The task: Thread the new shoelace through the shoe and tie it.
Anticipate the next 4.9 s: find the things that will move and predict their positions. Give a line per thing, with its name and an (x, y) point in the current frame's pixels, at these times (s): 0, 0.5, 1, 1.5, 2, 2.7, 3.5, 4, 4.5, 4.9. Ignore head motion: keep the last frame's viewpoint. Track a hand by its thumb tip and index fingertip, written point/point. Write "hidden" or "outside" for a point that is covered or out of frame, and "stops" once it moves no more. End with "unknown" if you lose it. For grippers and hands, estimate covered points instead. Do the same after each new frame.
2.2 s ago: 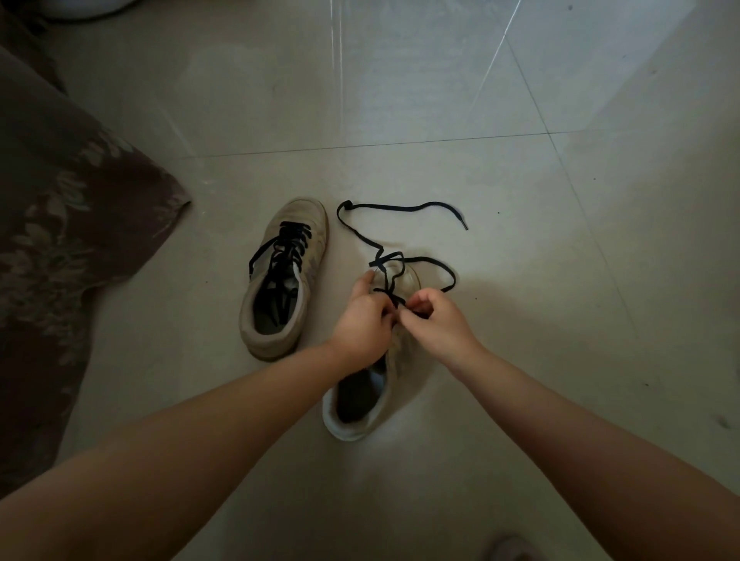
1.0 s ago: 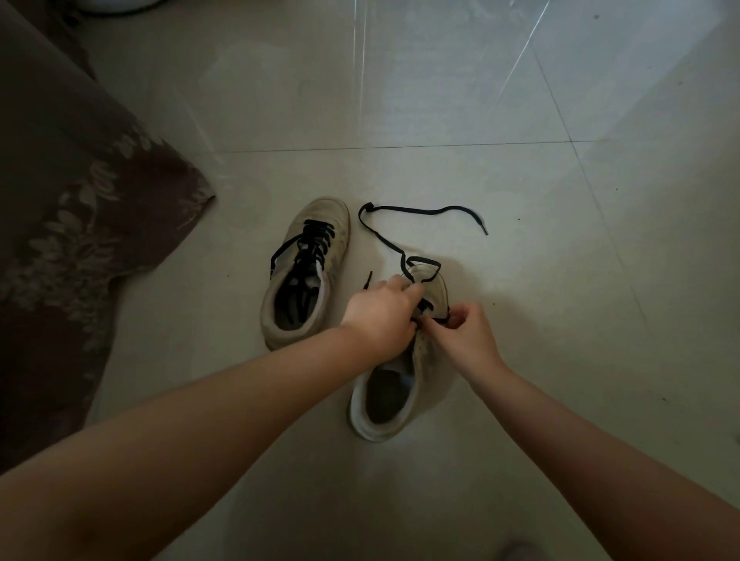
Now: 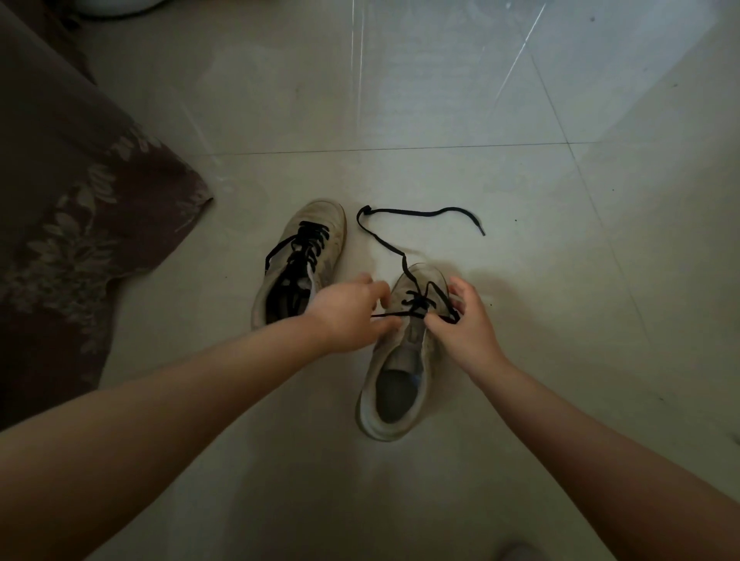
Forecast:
black shoelace: (415, 295) (413, 296) (414, 297) (414, 299) (409, 281) (418, 299) (425, 273) (438, 261) (425, 279) (425, 281)
left hand: (402, 313)/(390, 301) (362, 293)/(345, 290) (396, 301)/(384, 318) (355, 297)/(336, 294) (410, 318)/(398, 321) (456, 242)/(452, 254) (476, 319)/(470, 313) (447, 271)/(453, 285) (421, 318)/(420, 319) (428, 317)/(433, 316)
right hand: (424, 314)/(446, 275) (424, 311)/(439, 281) (423, 311)/(434, 283) (422, 311)/(433, 285) (405, 281)/(412, 278) (476, 245)/(485, 205) (488, 238)/(471, 257) (438, 322)/(436, 318) (461, 317)/(457, 310) (443, 319)/(448, 318)

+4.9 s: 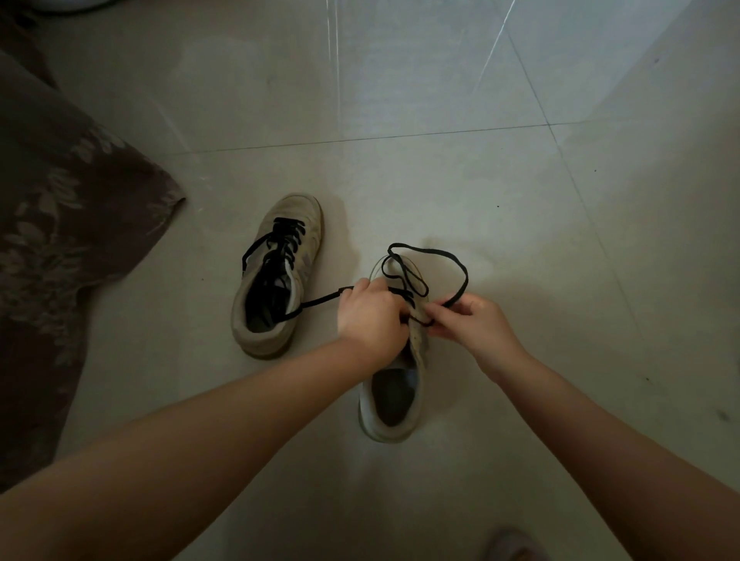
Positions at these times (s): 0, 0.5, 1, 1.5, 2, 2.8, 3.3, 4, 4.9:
beige sneaker: (394, 349) (395, 348) (398, 347) (398, 347) (398, 347) (396, 349) (400, 348) (408, 356) (409, 357)
black shoelace: (405, 273) (405, 272) (403, 271) (403, 272) (403, 271) (403, 269) (402, 291) (383, 276) (397, 309)
left hand: (409, 310)/(414, 308) (409, 307)/(412, 310) (409, 309)/(411, 309) (410, 309)/(411, 308) (410, 309)/(412, 307) (397, 307)/(407, 305) (328, 260)/(330, 260) (421, 321)/(413, 303) (394, 315)/(377, 311)
right hand: (424, 311)/(429, 310) (423, 333)/(420, 321) (425, 310)/(424, 300) (429, 304)/(425, 291) (425, 310)/(420, 297) (400, 314)/(414, 293) (416, 312)/(425, 290) (411, 315)/(415, 297) (412, 314)/(418, 291)

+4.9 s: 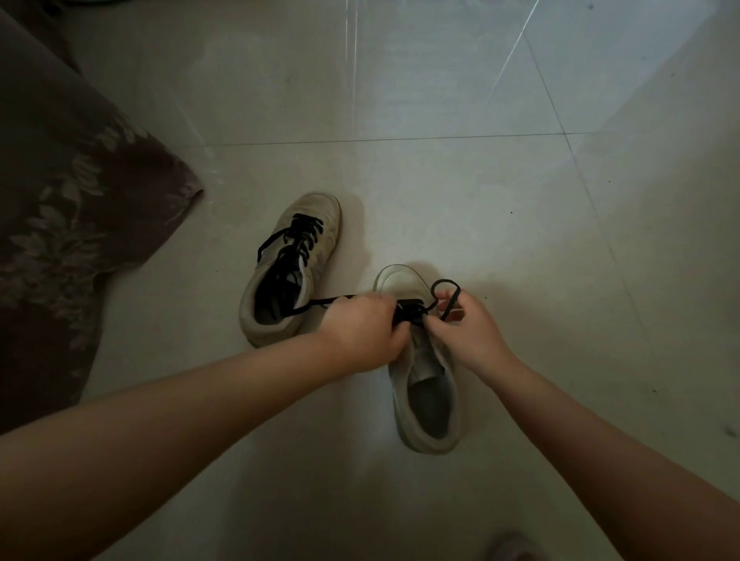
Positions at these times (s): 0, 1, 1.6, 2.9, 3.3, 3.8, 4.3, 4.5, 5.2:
black shoelace: (410, 309) (421, 303) (422, 307) (397, 320) (404, 314) (410, 317) (416, 304) stops
left hand: (407, 315)/(389, 310) (405, 320)/(408, 312) (402, 338)/(398, 333) (407, 267)/(389, 272) (370, 253)/(385, 255) (436, 270)/(441, 292) (393, 280)/(391, 278) (402, 296)/(399, 290) (405, 297)/(399, 295)
right hand: (423, 315)/(430, 293) (437, 309)/(468, 270) (438, 310)/(463, 279) (434, 271)/(426, 275) (467, 267)/(481, 258) (452, 247)/(432, 253) (430, 312)/(426, 317) (426, 317)/(419, 321) (418, 331)/(407, 318)

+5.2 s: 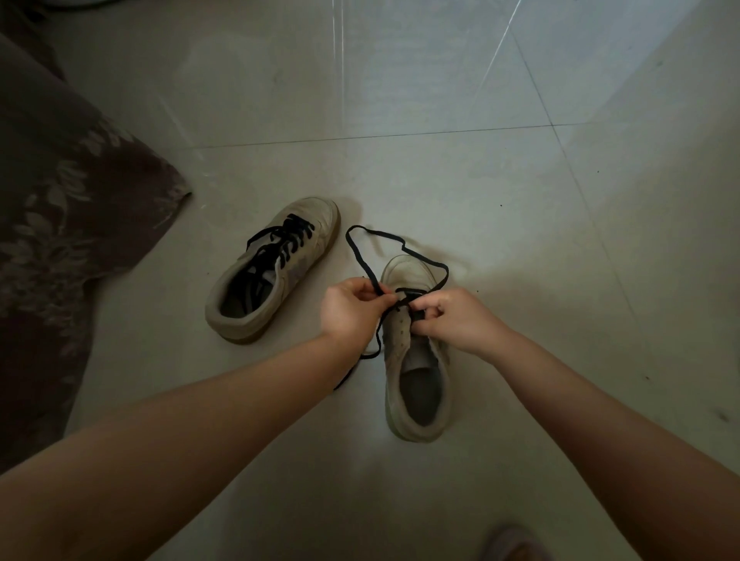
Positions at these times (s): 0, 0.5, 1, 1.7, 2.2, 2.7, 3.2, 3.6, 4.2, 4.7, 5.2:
beige sneaker: (416, 348) (413, 346) (401, 346) (403, 347) (400, 334) (393, 319) (393, 317) (396, 322) stops
black shoelace: (405, 296) (405, 293) (405, 299) (413, 303) (405, 293) (397, 274) (398, 275) (406, 280) (404, 272) (437, 312) (412, 281)
left hand: (396, 293)/(390, 291) (407, 294)/(395, 297) (360, 300)/(363, 307) (400, 310)/(393, 266) (389, 293)/(386, 285) (378, 279)/(371, 244) (385, 277)/(379, 252) (392, 280)/(388, 262) (462, 305)/(447, 306) (432, 289)/(432, 297) (403, 292)/(406, 292)
right hand: (409, 326)/(399, 313) (408, 310)/(404, 314) (463, 280)/(464, 283) (433, 301)/(452, 318) (465, 266)/(480, 291) (504, 277)/(503, 279) (421, 270)/(430, 284) (451, 262)/(443, 291) (477, 245)/(453, 267) (431, 288)/(423, 275) (436, 294)/(431, 291)

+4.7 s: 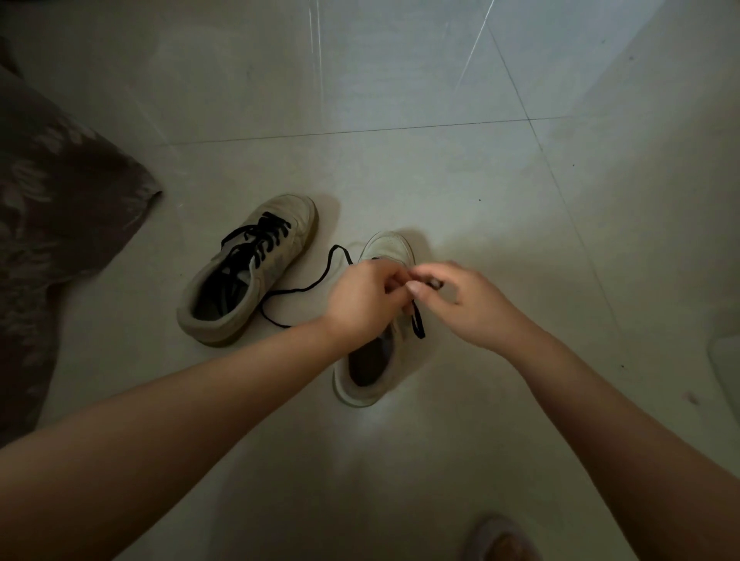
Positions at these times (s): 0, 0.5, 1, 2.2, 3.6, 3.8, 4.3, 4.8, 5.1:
beige sneaker: (376, 319) (376, 319) (376, 319) (384, 328) (388, 330) (390, 330) (388, 330) (381, 330) (379, 329)
black shoelace: (415, 309) (391, 278) (388, 276) (376, 290) (375, 293) (377, 293) (382, 290) (376, 289) (384, 288)
left hand: (410, 285)/(410, 294) (381, 289)/(385, 289) (387, 289)/(393, 285) (300, 295)/(282, 311) (308, 337)/(292, 346) (346, 311)/(340, 316) (377, 301)/(369, 313) (344, 288)/(362, 271) (354, 287)/(357, 278)
right hand: (409, 284)/(401, 271) (415, 290)/(409, 287) (408, 301)/(402, 303) (395, 307)/(405, 296) (403, 305)/(416, 311) stops

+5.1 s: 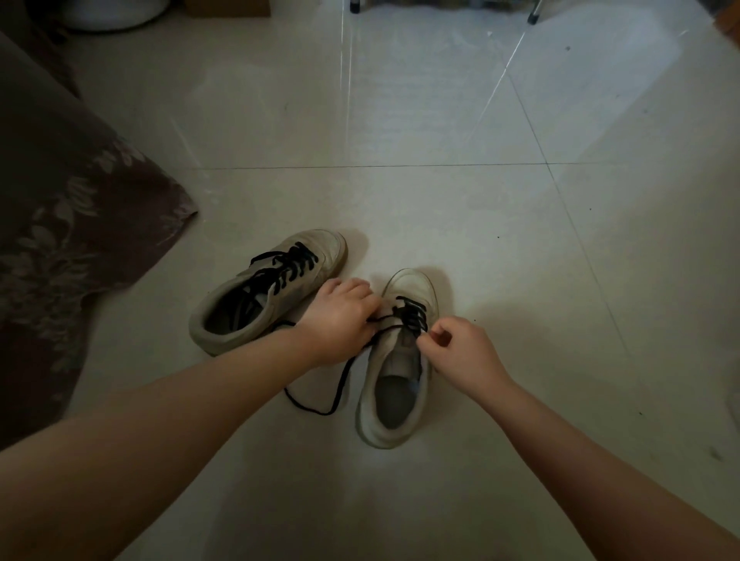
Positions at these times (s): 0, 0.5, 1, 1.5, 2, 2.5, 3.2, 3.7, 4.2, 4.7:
black shoelace: (405, 318) (381, 325) (418, 313) (407, 294) (414, 314) stops
left hand: (375, 315)/(378, 307) (410, 259)/(413, 284) (362, 298)/(364, 317) (405, 222)/(429, 232) (430, 283)/(432, 276) (409, 284)/(403, 285) (395, 312)/(395, 315) (399, 320)/(397, 326) (401, 316)/(403, 314) (392, 304)/(393, 301)
right hand: (421, 336)/(435, 348) (391, 302)/(390, 296) (499, 258)/(497, 258) (422, 279)/(415, 284) (416, 296)/(416, 312) (407, 299)/(404, 304) (409, 338)/(405, 339) (406, 336)/(406, 346) (424, 322)/(429, 330) (485, 305)/(503, 314)

